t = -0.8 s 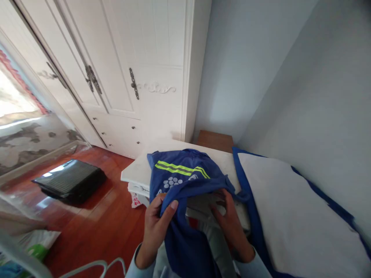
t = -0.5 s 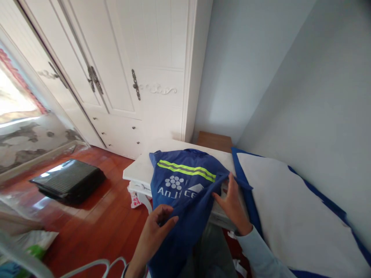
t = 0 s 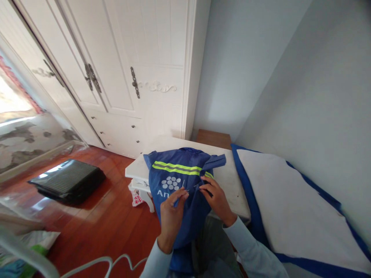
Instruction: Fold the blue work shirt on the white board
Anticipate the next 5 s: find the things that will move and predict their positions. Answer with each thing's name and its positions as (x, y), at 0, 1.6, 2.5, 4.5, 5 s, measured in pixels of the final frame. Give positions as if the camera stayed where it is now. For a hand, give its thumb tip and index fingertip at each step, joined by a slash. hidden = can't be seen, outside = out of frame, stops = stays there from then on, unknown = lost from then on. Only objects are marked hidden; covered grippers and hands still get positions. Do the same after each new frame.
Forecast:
blue work shirt: (180, 192) (187, 176) (187, 208) (187, 187) (188, 185)
left hand: (186, 195)/(187, 192) (91, 110)/(68, 104) (140, 163)/(137, 161) unknown
right hand: (202, 189)/(198, 189) (253, 141)/(254, 140) (205, 194)/(203, 183) (232, 156)/(238, 159) (236, 153)/(238, 156)

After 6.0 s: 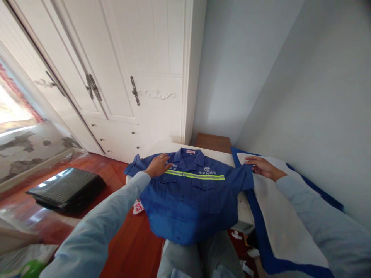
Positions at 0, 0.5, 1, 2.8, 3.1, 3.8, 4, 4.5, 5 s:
blue work shirt: (187, 193) (193, 183) (191, 179) (193, 188) stops
left hand: (171, 164)/(170, 158) (190, 160)/(187, 153) (190, 159)/(186, 152) unknown
right hand: (244, 163)/(245, 159) (248, 154)/(251, 152) (239, 159)/(241, 158) (207, 168)/(211, 162) unknown

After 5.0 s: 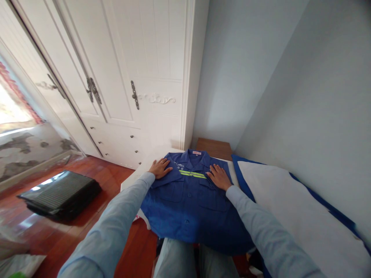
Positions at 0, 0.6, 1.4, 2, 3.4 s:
left hand: (172, 167)/(171, 161) (178, 162)/(175, 156) (155, 176)/(153, 169) (146, 182)/(147, 176) (155, 183)/(152, 176)
right hand: (208, 173)/(211, 166) (208, 173)/(210, 167) (208, 173)/(211, 166) (201, 172)/(202, 164) (167, 165)/(162, 159)

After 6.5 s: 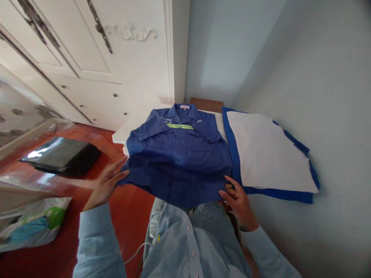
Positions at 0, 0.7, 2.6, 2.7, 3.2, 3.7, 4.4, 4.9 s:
blue work shirt: (179, 155) (179, 138) (185, 129) (184, 127) (179, 126) (181, 127) (181, 135) (179, 138)
left hand: (130, 172)/(130, 163) (137, 123)/(134, 116) (156, 98)/(150, 98) (161, 99)/(155, 97) (173, 114)/(170, 108) (161, 113)/(159, 109) (160, 119)/(158, 113) (160, 122)/(158, 116)
right hand: (221, 190)/(224, 177) (213, 184)/(211, 156) unknown

